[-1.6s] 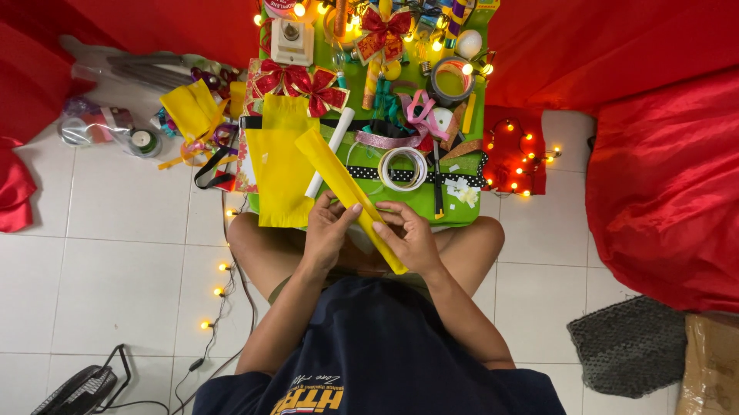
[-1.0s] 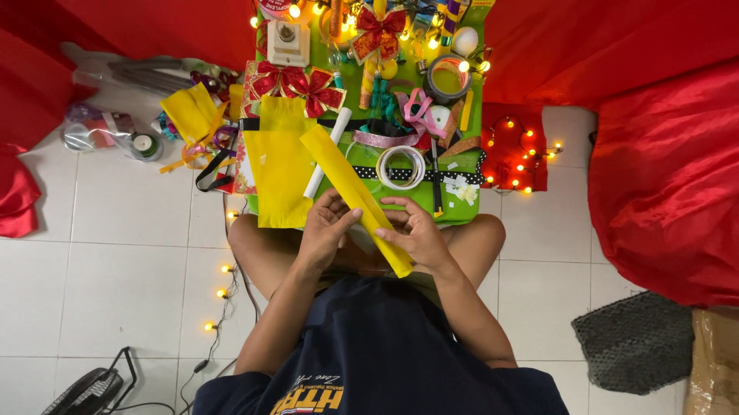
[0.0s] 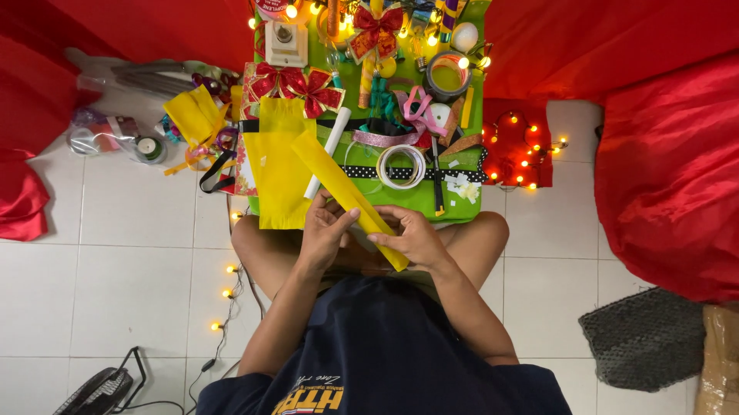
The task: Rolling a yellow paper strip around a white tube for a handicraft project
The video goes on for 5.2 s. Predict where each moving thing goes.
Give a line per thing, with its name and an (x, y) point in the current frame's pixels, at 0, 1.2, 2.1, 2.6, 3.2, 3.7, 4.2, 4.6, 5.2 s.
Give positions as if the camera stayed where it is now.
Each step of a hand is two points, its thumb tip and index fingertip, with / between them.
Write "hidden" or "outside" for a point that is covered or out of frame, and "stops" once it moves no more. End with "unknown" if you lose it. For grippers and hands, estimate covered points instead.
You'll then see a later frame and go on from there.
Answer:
yellow paper-wrapped tube: (351, 202) (338, 197) (329, 209) (340, 205) (325, 197) (327, 195) (327, 198) (355, 214) (360, 221)
left hand: (357, 206)/(345, 194) (355, 213)/(341, 195) (351, 226)/(336, 199) (350, 220)/(347, 196) (328, 196)/(319, 179) (339, 199)/(327, 183) (348, 205)/(338, 190) (360, 212)/(361, 195) (333, 199)/(343, 182)
right hand: (370, 240)/(368, 211) (363, 239)/(358, 209) (353, 245)/(351, 217) (369, 246)/(369, 217) (389, 243)/(385, 215) (367, 245)/(359, 218) (362, 256)/(363, 224) (377, 238)/(372, 218) (377, 247)/(373, 224)

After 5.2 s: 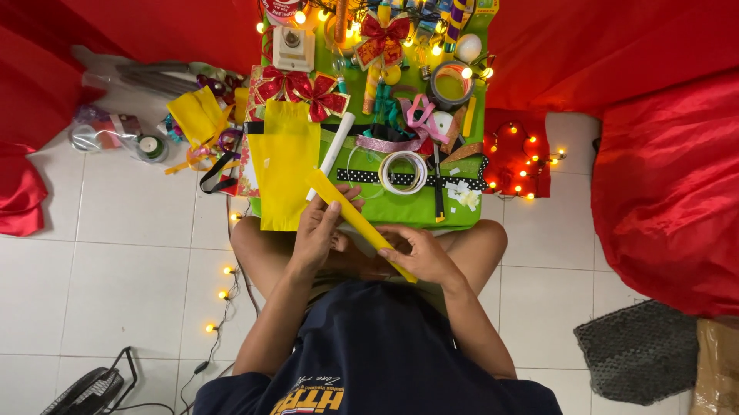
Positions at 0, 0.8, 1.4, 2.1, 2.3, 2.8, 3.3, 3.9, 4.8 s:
yellow paper-wrapped tube: (361, 225) (367, 221) (360, 216) (360, 213) (360, 212) (357, 210) (360, 205) (373, 210) (370, 214)
left hand: (336, 202)/(345, 186) (327, 200)/(324, 198) (331, 200)/(329, 200) (324, 196)/(320, 198) (332, 204)/(317, 199) (332, 203)/(327, 191) (345, 201)/(327, 180) (359, 207)/(342, 191) (349, 203)/(336, 202)
right hand: (378, 251)/(374, 228) (385, 248)/(382, 222) (385, 242)/(381, 220) (384, 241)/(381, 220) (385, 243)/(381, 221) (380, 245)/(380, 222) (381, 237)/(384, 216) (392, 233)/(396, 215) (396, 231)/(397, 216)

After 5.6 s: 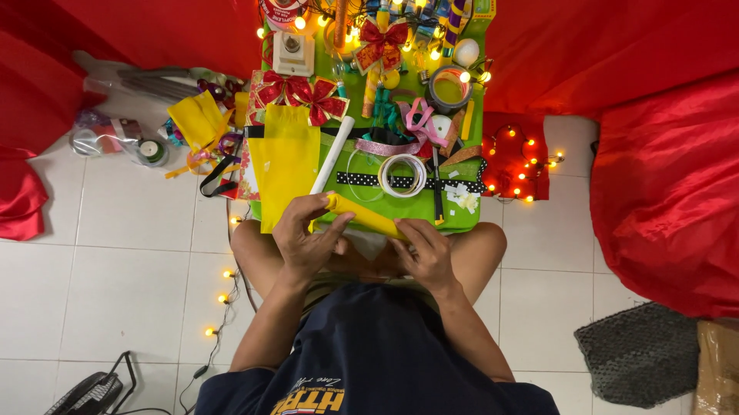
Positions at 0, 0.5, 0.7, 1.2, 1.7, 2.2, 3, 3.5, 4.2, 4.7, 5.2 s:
yellow paper-wrapped tube: (371, 219) (369, 222) (370, 225) (366, 231) (360, 242) (364, 259) (364, 258) (361, 256) stops
left hand: (349, 215)/(324, 200) (348, 212)/(338, 214) (351, 215)/(342, 217) (348, 236)/(331, 230) (346, 245)/(329, 245) (326, 266)/(338, 261) (321, 258)/(328, 262) (318, 254)/(333, 253) (322, 264)/(328, 253) (328, 257)/(327, 255) (330, 266)/(331, 249)
right hand: (391, 234)/(393, 219) (390, 235)/(392, 221) (391, 236)/(393, 222) (391, 242)/(391, 227) (394, 258)/(387, 239) (393, 272)/(384, 254) stops

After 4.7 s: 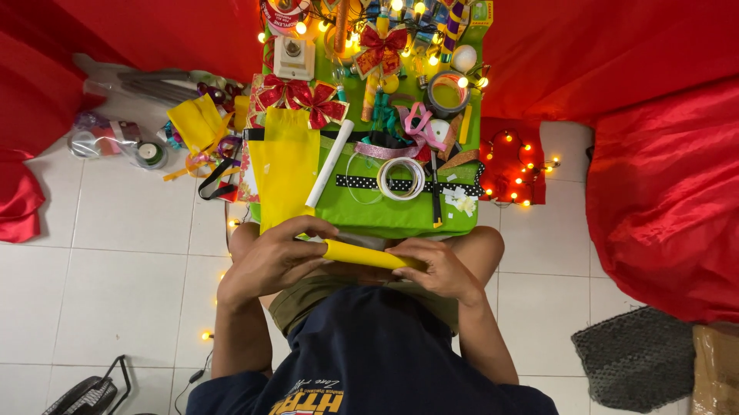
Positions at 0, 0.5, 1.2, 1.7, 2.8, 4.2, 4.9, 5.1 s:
yellow paper-wrapped tube: (367, 256) (368, 254) (369, 251) (383, 236) (391, 234) (375, 239) (377, 248) (378, 249)
left hand: (330, 258)/(330, 257) (333, 267)/(334, 250) (330, 257)/(331, 249) (370, 257)/(376, 221) (390, 245)/(395, 231) (377, 248)/(388, 222) (383, 257)/(397, 230) (382, 257)/(395, 231)
right hand: (396, 270)/(386, 253) (396, 268)/(387, 252) (395, 264)/(385, 246) (387, 239)/(381, 233) (394, 233)/(419, 219) (391, 239)/(402, 229) (410, 241)/(415, 235) (412, 245)/(410, 240)

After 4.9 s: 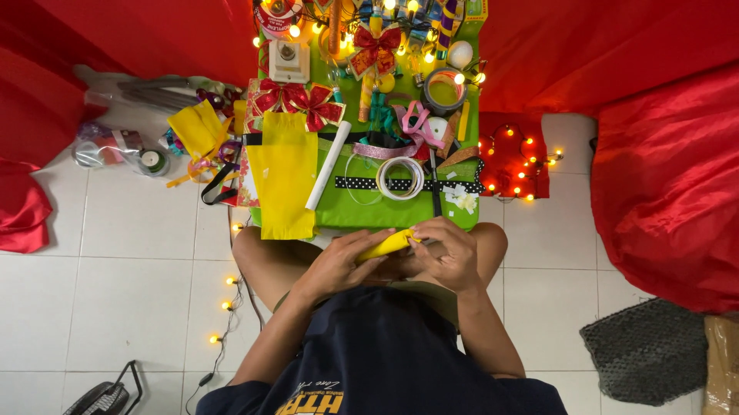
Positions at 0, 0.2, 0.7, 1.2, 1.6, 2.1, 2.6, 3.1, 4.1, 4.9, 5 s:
yellow paper-wrapped tube: (375, 249) (376, 250) (375, 251) (375, 253) (379, 253) (377, 251) (379, 251) (377, 254) (374, 254) (352, 236) (342, 221)
left hand: (382, 257)/(395, 230) (380, 258)/(393, 231) (379, 258)/(394, 232) (381, 261)/(399, 236) (385, 261)/(401, 238) (386, 258)/(391, 252) (385, 259)/(400, 242) (385, 262)/(401, 240) (381, 262)/(396, 241) (351, 225)/(359, 207) (329, 203)/(334, 183)
right hand: (408, 241)/(413, 235) (410, 245)/(408, 240) (399, 252)/(406, 243) (397, 255)/(401, 250) (400, 257)/(407, 254) (398, 253)/(405, 253) (397, 255)/(409, 253) (411, 249)/(411, 255) (421, 248)/(423, 233) (409, 228)/(394, 217) (391, 242)/(376, 230)

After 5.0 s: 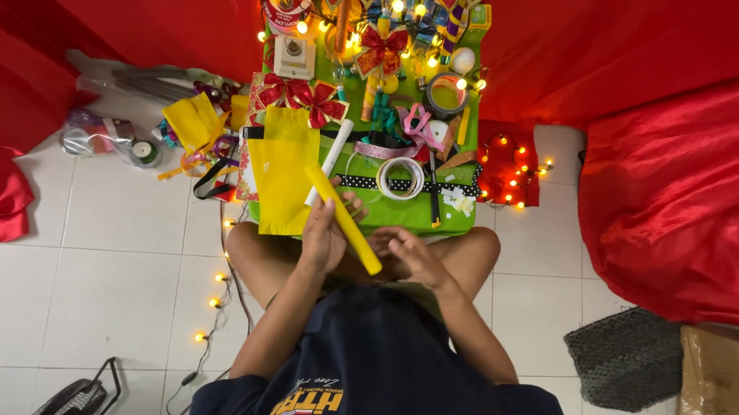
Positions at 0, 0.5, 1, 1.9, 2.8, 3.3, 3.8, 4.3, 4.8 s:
yellow paper-wrapped tube: (343, 219) (361, 221) (380, 233) (363, 244) (320, 239) (326, 240) (344, 241) (344, 215) (339, 195)
left hand: (331, 200)/(337, 181) (334, 217)/(339, 204) (356, 252)/(355, 245) (355, 272)/(353, 266) (291, 241)/(294, 229) (307, 226)/(310, 214) (338, 222)/(343, 210) (329, 207)/(329, 193) (337, 243)/(328, 223)
right hand: (391, 242)/(375, 230) (423, 228)/(404, 223) (406, 222)/(403, 211) (380, 206)/(384, 201) (371, 239)/(371, 234) (373, 256)/(370, 249) (357, 265)/(355, 253) (343, 242)/(346, 226) (332, 219)/(344, 204)

